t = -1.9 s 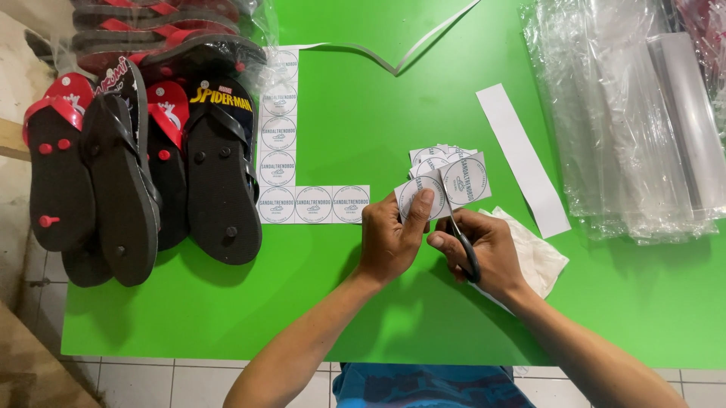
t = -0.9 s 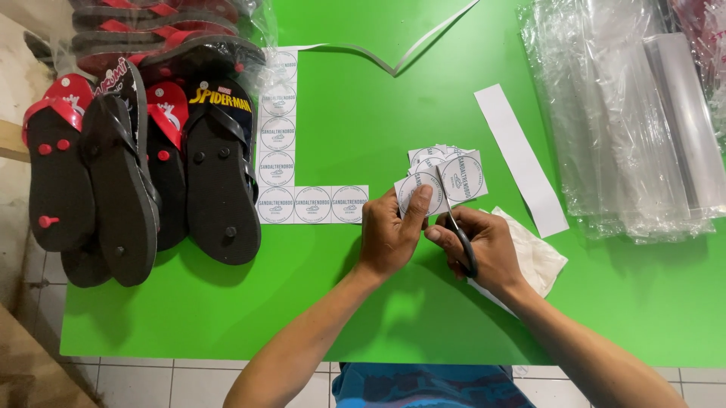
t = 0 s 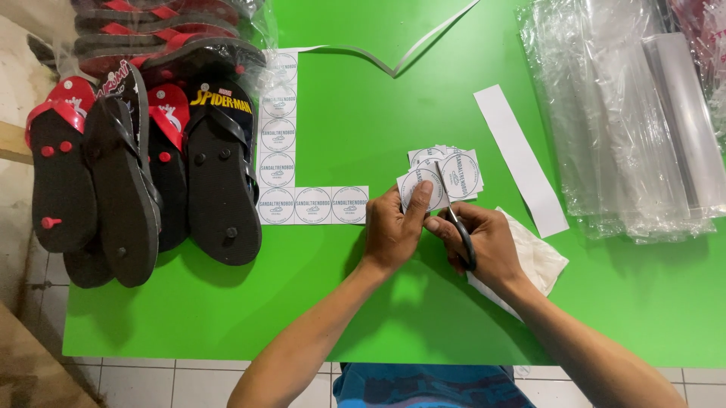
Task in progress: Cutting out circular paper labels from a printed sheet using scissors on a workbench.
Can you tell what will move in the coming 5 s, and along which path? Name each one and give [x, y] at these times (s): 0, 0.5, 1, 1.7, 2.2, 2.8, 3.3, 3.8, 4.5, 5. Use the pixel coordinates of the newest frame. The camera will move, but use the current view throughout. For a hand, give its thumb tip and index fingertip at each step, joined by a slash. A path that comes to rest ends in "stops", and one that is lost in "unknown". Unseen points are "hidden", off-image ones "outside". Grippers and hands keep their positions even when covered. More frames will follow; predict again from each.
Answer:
black-handled scissors: [456, 221] [456, 220] [473, 208] [489, 211] [473, 224] [471, 225] [480, 233] [500, 186] [514, 159] [479, 208]
printed label sheet with thin trailing edge: [277, 170] [277, 170] [277, 170] [277, 170] [277, 170] [274, 170] [317, 157] [386, 158] [382, 141] [342, 144]
small printed label piece: [420, 190] [418, 187] [425, 185] [422, 175] [422, 175] [422, 175] [422, 175] hidden hidden hidden
left hand: [426, 184]/[420, 219] [425, 180]/[417, 216] [432, 173]/[417, 212] [436, 373]/[431, 372] [470, 368]/[487, 339] [328, 221]/[328, 187] [374, 207]/[377, 181] [432, 254]/[402, 258] [431, 178]/[434, 216] [406, 156]/[410, 197]
right hand: [429, 222]/[438, 232] [426, 216]/[435, 229] [445, 203]/[449, 212] [460, 210]/[463, 214] [440, 222]/[450, 219] [437, 224]/[445, 218] [433, 230]/[454, 199] [458, 195]/[478, 172] [473, 171]/[488, 148] [449, 216]/[456, 194]

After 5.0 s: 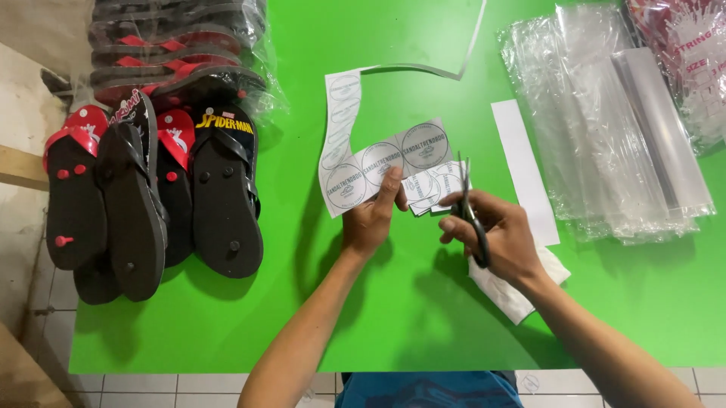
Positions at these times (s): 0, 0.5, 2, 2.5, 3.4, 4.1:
black-handled scissors: [468, 213] [446, 234] stops
printed label sheet with thin trailing edge: [338, 158] [340, 165] [350, 171] stops
left hand: [397, 166]/[403, 204] [417, 187]/[419, 215] [424, 192]/[432, 204] [426, 193]/[432, 207] [427, 191]/[432, 211] [427, 193]/[430, 216]
right hand: [440, 221]/[447, 201] [419, 251]/[425, 239] [423, 251]/[427, 237] [424, 246]/[430, 241] stops

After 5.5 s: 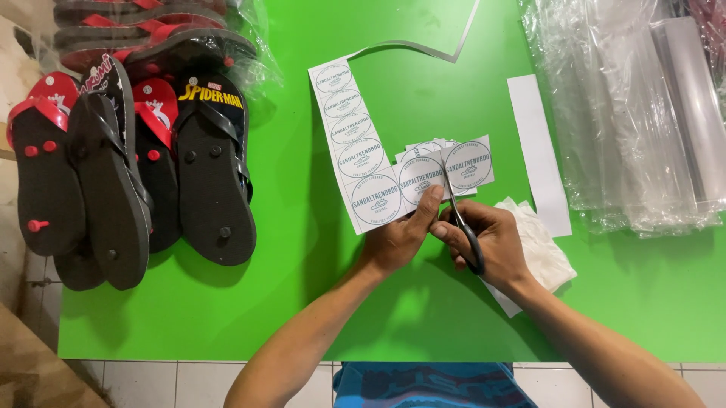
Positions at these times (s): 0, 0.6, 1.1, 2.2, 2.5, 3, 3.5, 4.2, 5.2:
black-handled scissors: [459, 218] [458, 217] [461, 216] [459, 212] [459, 210] [459, 209] [459, 209] [457, 205] [491, 188]
printed label sheet with thin trailing edge: [360, 159] [359, 156] [366, 158] [366, 157] [369, 155] [370, 157] [371, 154] [369, 154] [393, 143]
left hand: [437, 187]/[436, 218] [433, 191]/[432, 226] [432, 178]/[438, 206] [431, 179]/[435, 209] [431, 178]/[435, 211] [437, 165]/[440, 201] [435, 179]/[439, 209] [434, 181]/[438, 211] [417, 175]/[422, 210]
right hand: [433, 227]/[441, 229] [432, 226]/[442, 230] [436, 223]/[442, 226] [434, 218]/[443, 226] [435, 214]/[441, 223] [434, 213]/[440, 221] [435, 211]/[441, 221] [431, 205]/[436, 217] [460, 191]/[465, 194]

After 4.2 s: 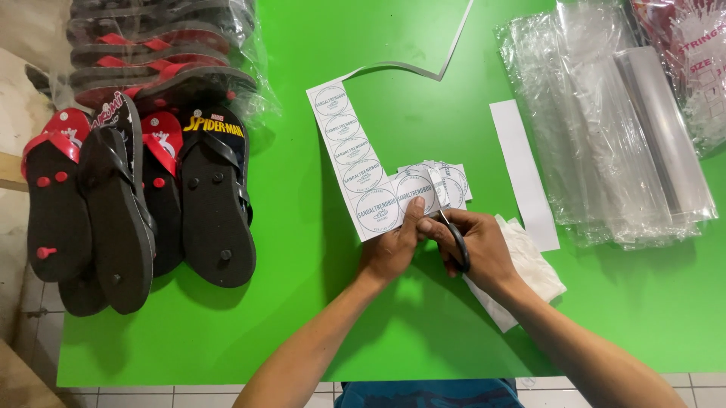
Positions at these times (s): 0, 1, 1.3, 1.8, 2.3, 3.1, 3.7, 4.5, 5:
black-handled scissors: [447, 223] [477, 206] [459, 223] [440, 241] [437, 243] [438, 244] [439, 242] stops
printed label sheet with thin trailing edge: [363, 177] [384, 166] [359, 152] [371, 152] [373, 162] stops
left hand: [425, 201]/[430, 229] [407, 195]/[414, 228] [378, 181]/[396, 213] [407, 190]/[410, 206] [413, 198]/[414, 211] [415, 199]/[417, 214] [415, 198]/[419, 210] stops
right hand: [422, 223]/[428, 235] [449, 210]/[454, 213] [431, 233]/[433, 227] [416, 258]/[422, 248] [413, 265]/[418, 250] [414, 267]/[420, 252] [416, 263]/[421, 249] [420, 259]/[424, 249] [423, 255]/[427, 252]

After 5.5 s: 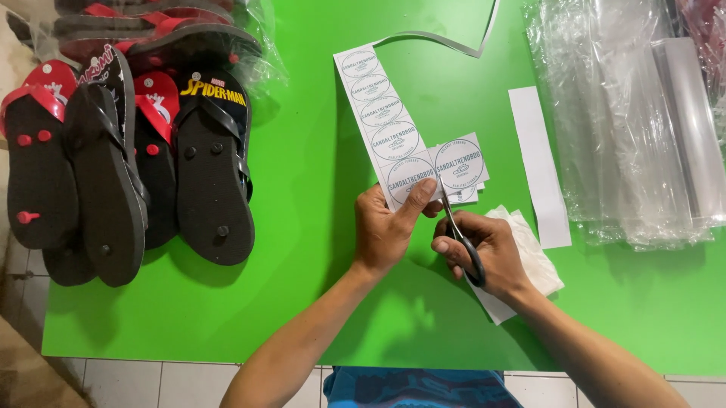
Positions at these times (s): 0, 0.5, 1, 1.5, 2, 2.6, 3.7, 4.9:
printed label sheet with thin trailing edge: [395, 141] [396, 140] [398, 142] [399, 143] [404, 145] [406, 146] [408, 148] [413, 151]
left hand: [435, 181]/[438, 196] [435, 180]/[437, 194] [438, 182]/[439, 195] [440, 184]/[441, 198] [441, 188]/[440, 202] [446, 188]/[443, 203] [445, 191]/[440, 212] [453, 189]/[445, 216]
right hand: [433, 244]/[438, 243] [430, 242]/[438, 241] [431, 239]/[438, 240] [430, 238]/[438, 241] [432, 235]/[440, 239] [432, 234]/[439, 238] [437, 229]/[441, 235] [434, 225]/[441, 235]

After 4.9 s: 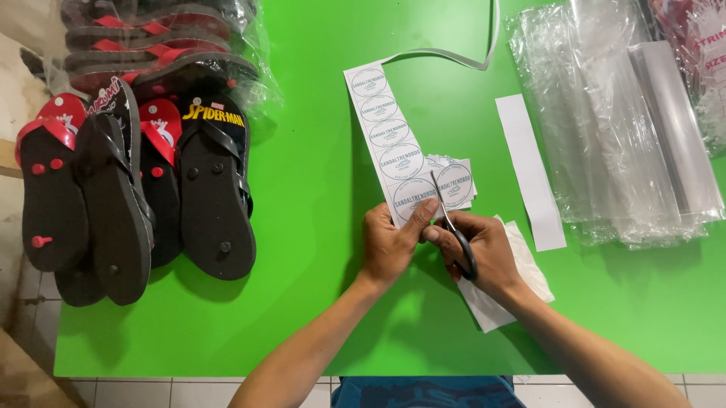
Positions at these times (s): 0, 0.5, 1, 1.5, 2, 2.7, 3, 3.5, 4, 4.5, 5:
black-handled scissors: [450, 227] [446, 223] [472, 210] [483, 197] [477, 200] [437, 245] [440, 243] stops
printed label sheet with thin trailing edge: [400, 162] [398, 159] [396, 153] [387, 178] [366, 187] [356, 189] [372, 197] stops
left hand: [441, 196]/[435, 223] [435, 195]/[429, 222] [424, 203]/[427, 235] [411, 211]/[399, 235] [405, 196]/[416, 218] [393, 186]/[405, 224] [412, 199]/[419, 229] [415, 196]/[425, 218] [416, 204]/[427, 221] [414, 204]/[429, 226] [412, 200]/[426, 224]
right hand: [427, 232]/[435, 241] [424, 228]/[432, 239] [444, 217]/[448, 217] [461, 212]/[463, 212] [453, 207]/[449, 203] [414, 261]/[420, 252] [415, 260]/[422, 250] [416, 261]/[424, 250] [416, 261]/[424, 251] [418, 259]/[425, 251] [421, 257]/[428, 254]

